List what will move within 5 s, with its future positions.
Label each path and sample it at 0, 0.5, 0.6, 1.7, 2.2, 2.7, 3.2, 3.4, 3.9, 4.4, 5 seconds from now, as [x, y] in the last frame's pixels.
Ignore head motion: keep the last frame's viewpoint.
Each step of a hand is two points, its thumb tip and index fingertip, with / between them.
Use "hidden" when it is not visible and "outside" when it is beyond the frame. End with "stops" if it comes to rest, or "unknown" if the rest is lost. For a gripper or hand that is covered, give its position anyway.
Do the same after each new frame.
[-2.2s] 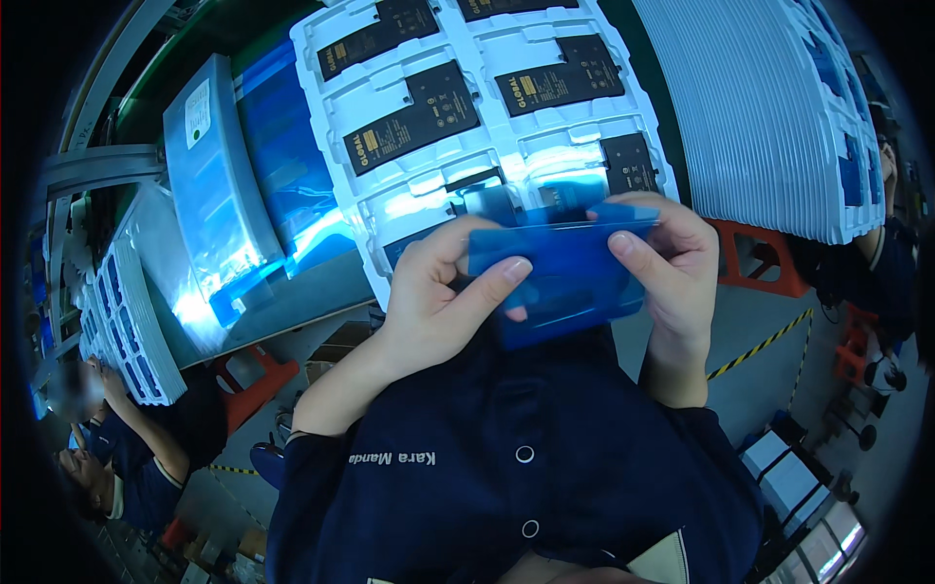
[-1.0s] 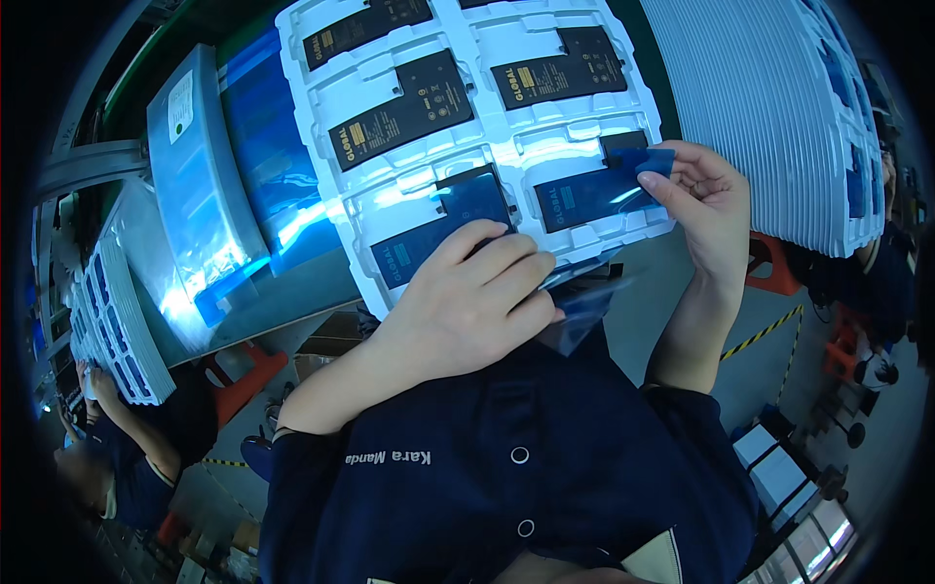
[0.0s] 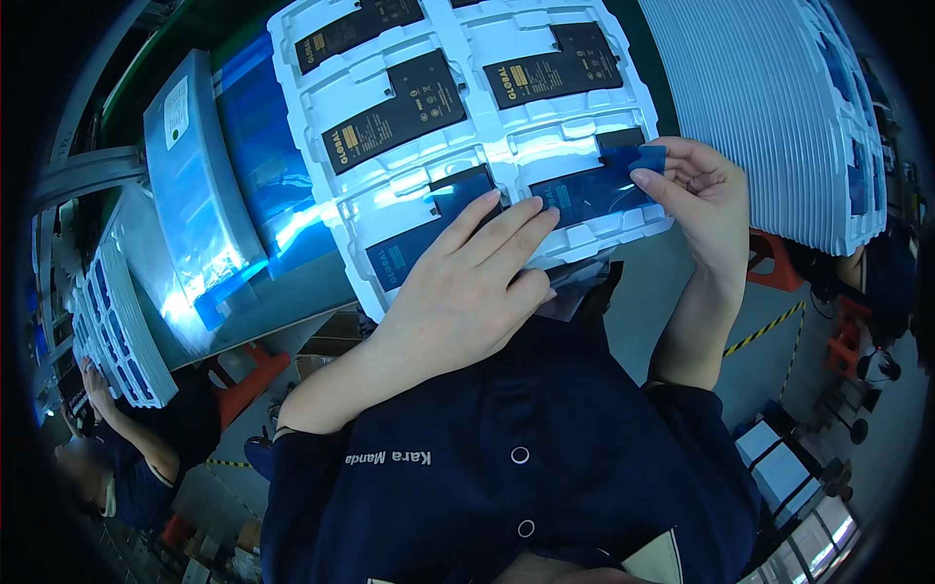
clear film backing sheet: [573, 285] [554, 292] [529, 304] [365, 251] [390, 250] [400, 239] [407, 239] [408, 240] [360, 255] [450, 259] [496, 221]
blue protective film: hidden hidden hidden [361, 201] [423, 85] [416, 124] [401, 123] [397, 125] [379, 116] stops
blue protective film: hidden hidden hidden hidden hidden hidden hidden hidden hidden [460, 215] [536, 147]
left hand: [538, 299]/[514, 293] [515, 299]/[492, 299] [478, 274]/[472, 284] [348, 237]/[332, 230] [382, 230]/[340, 207] [387, 247]/[351, 205] [389, 243]/[352, 207] [382, 235]/[349, 205] [226, 229]/[331, 189] [435, 230]/[407, 173] [501, 197]/[459, 214]
right hand: [640, 177]/[638, 147] [650, 258]/[652, 137] [610, 322]/[591, 189] [399, 171]/[389, 151] [467, 65]/[461, 45] [453, 96]/[453, 73] [453, 96]/[450, 74] [448, 106]/[444, 68] [463, 252]/[439, 226] [537, 210]/[518, 164] [600, 142]/[594, 116]

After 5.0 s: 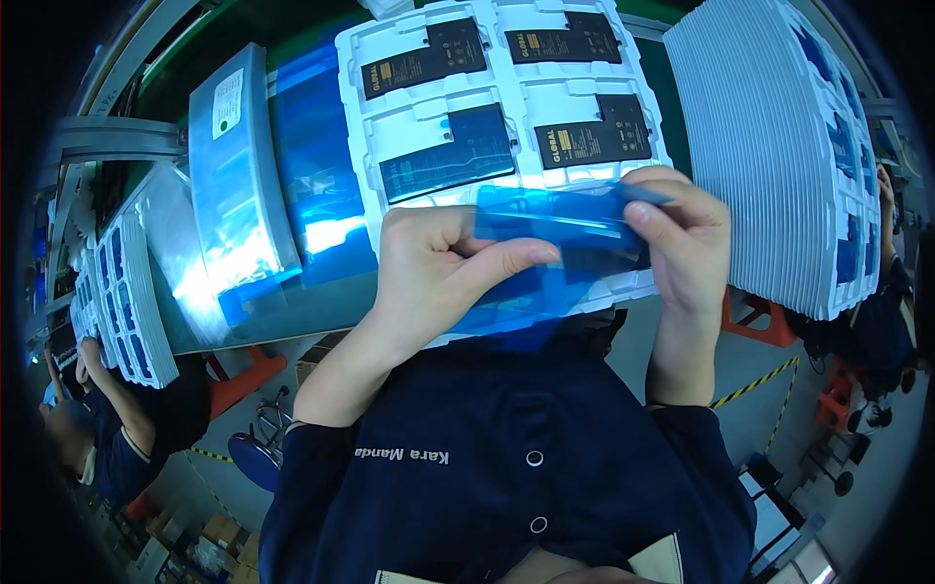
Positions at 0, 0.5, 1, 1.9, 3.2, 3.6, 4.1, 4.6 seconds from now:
clear film backing sheet: [533, 270] [573, 258] [572, 259] [519, 228] [404, 169] [414, 158] [427, 163] [405, 134]
blue protective film: [577, 212] [602, 138] stops
blue protective film: hidden hidden hidden [556, 204] [448, 40] [448, 67] [435, 65] [431, 67]
left hand: [542, 251]/[500, 259] [551, 232]/[530, 202] [550, 235]/[533, 199] [462, 210]/[484, 194] [375, 149]/[355, 163] [384, 160]/[366, 125] [399, 162]/[378, 128] [345, 135]/[346, 111]
right hand: [630, 213]/[628, 189] [649, 133]/[655, 105] [641, 141]/[645, 114] [614, 235]/[595, 177] [497, 12]/[494, 5] [479, 40]/[482, 23] [478, 45]/[484, 29] [454, 61]/[444, 49]

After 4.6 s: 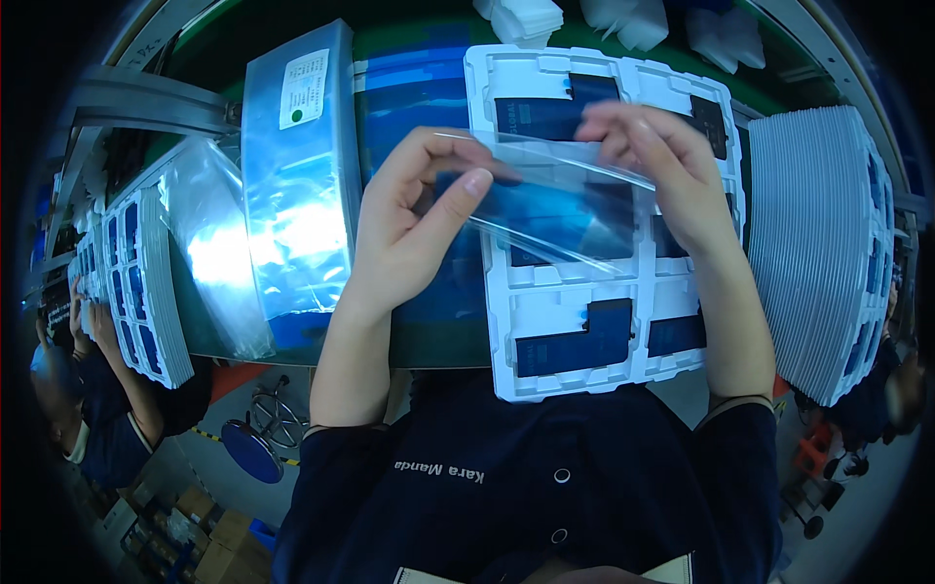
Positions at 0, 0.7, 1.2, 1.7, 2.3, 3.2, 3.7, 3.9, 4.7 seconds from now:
clear film backing sheet: [555, 204] [535, 237] [521, 237] [509, 249] [510, 255] stops
blue protective film: [548, 212] [530, 188] [706, 105] [689, 127] [689, 128] [687, 128] [709, 166] [700, 128] [690, 129]
left hand: [486, 185]/[487, 155] [505, 185]/[486, 138] [485, 200]/[474, 132] [471, 191]/[467, 137] [479, 193]/[474, 139] [485, 200]/[480, 144] stops
right hand: [612, 137]/[595, 114] [587, 180]/[575, 164] [743, 146]/[742, 116] [725, 126]/[735, 99] [722, 129]/[730, 106] [715, 129]/[723, 109] [735, 179]/[736, 158] [734, 129]/[740, 113] [720, 128]/[728, 111]

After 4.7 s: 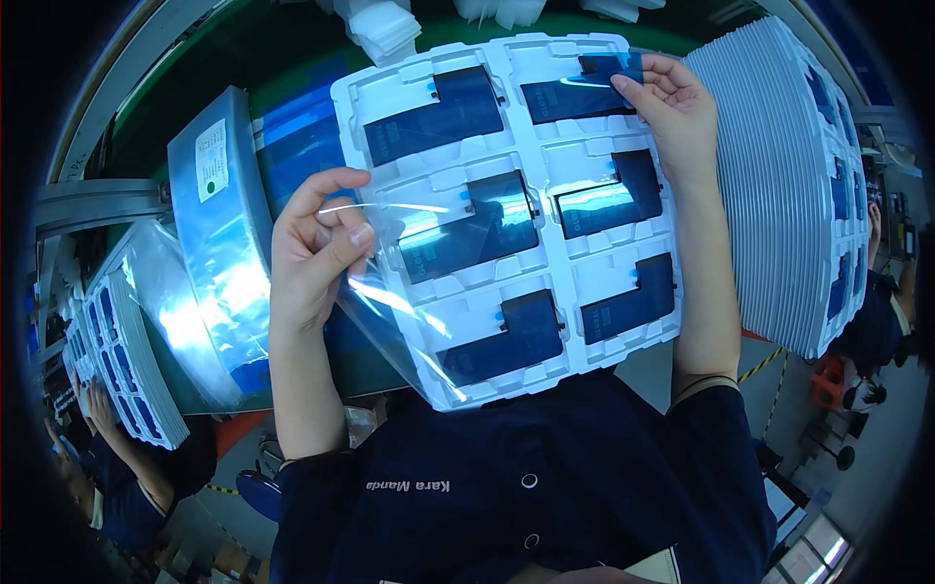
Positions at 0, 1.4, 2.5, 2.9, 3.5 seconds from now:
white plastic tray of six batteries: [545, 207] [553, 194] [553, 238] [688, 288] [860, 319]
clear film backing sheet: [409, 277] [172, 287] hidden hidden hidden
left hand: [370, 231]/[363, 177] [147, 296]/[125, 294] [388, 317]/[370, 273] [394, 311]/[369, 270] [385, 311]/[355, 268]
right hand: [621, 83]/[627, 62] [683, 259]/[686, 251] [624, 367]/[642, 293] [721, 405]/[761, 321] [823, 405]/[835, 373]

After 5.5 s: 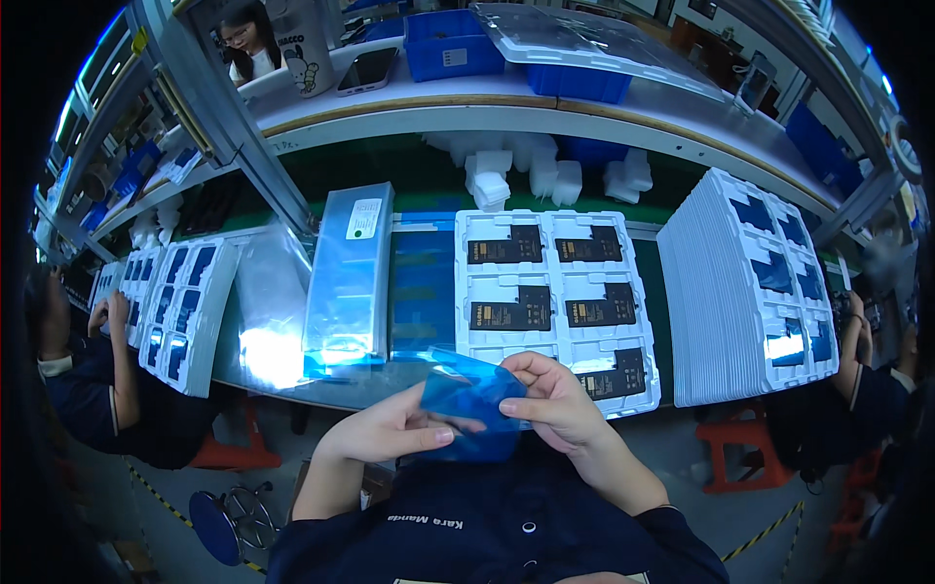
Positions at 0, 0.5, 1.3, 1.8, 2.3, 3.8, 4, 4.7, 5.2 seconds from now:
clear film backing sheet: [460, 406] [434, 411] [447, 454] [484, 445] [493, 443] [573, 408] [572, 415] [588, 437] [594, 435]
blue protective film: [475, 387] [442, 397] [541, 378] [520, 390] [518, 387] [516, 378] stops
blue protective film: hidden hidden hidden hidden hidden [583, 399] [589, 397] [621, 381] [614, 381]
left hand: [452, 432]/[463, 376] [411, 382]/[423, 355] [470, 443]/[446, 434] [466, 444]/[459, 432] [469, 443]/[457, 432] [564, 401]/[547, 403] [569, 417]/[529, 422] [562, 436]/[563, 425] [566, 436]/[564, 424]
right hand: [507, 406]/[495, 373] [479, 403]/[462, 388] [576, 375]/[576, 358] [552, 392]/[556, 370] [551, 392]/[556, 373] [609, 402]/[610, 390] [621, 400]/[622, 389] [644, 379]/[648, 360] [632, 379]/[637, 362]

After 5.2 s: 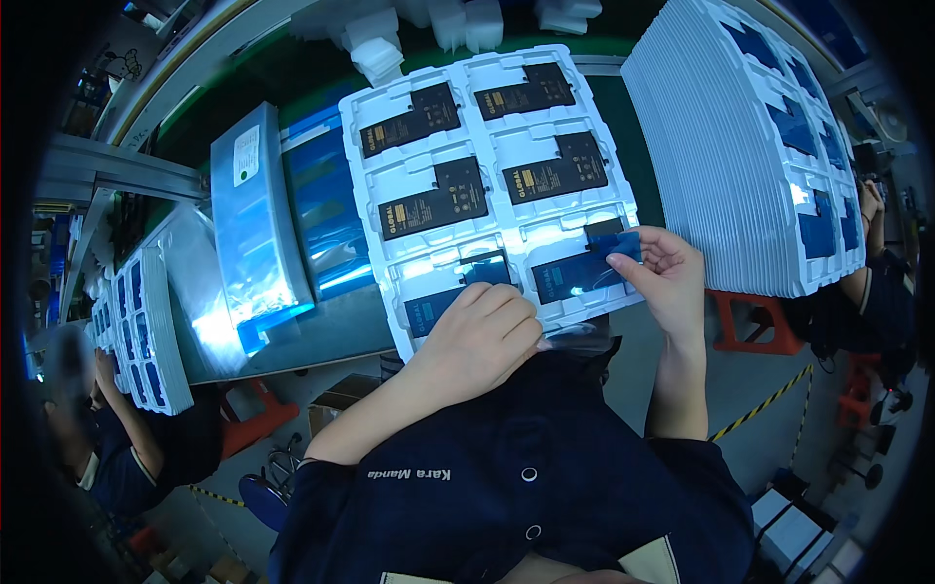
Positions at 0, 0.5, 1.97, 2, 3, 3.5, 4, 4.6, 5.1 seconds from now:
clear film backing sheet: [573, 345] [574, 342] [398, 317] [397, 316] [439, 300] [439, 301] [440, 301] [436, 279] [487, 297]
blue protective film: [587, 269] [586, 269] [535, 278] [535, 278] [535, 278] [535, 278] [535, 278] hidden hidden
blue protective film: hidden hidden [370, 277] [370, 275] [424, 199] [420, 205] [405, 206] [358, 237] [358, 237]
left hand: [537, 348]/[530, 336] [537, 346]/[526, 335] [381, 286]/[371, 305] [381, 285]/[373, 302] [419, 288]/[385, 265] [422, 290]/[389, 267] [412, 284]/[387, 270] [374, 248]/[416, 247] [464, 270]/[454, 232]
right hand: [613, 260]/[616, 236] [609, 261]/[612, 238] [438, 265]/[434, 251] [436, 262]/[433, 248] [481, 185]/[483, 163] [477, 193]/[477, 172] [475, 202]/[471, 162] [517, 250]/[490, 231] [550, 234]/[545, 216]

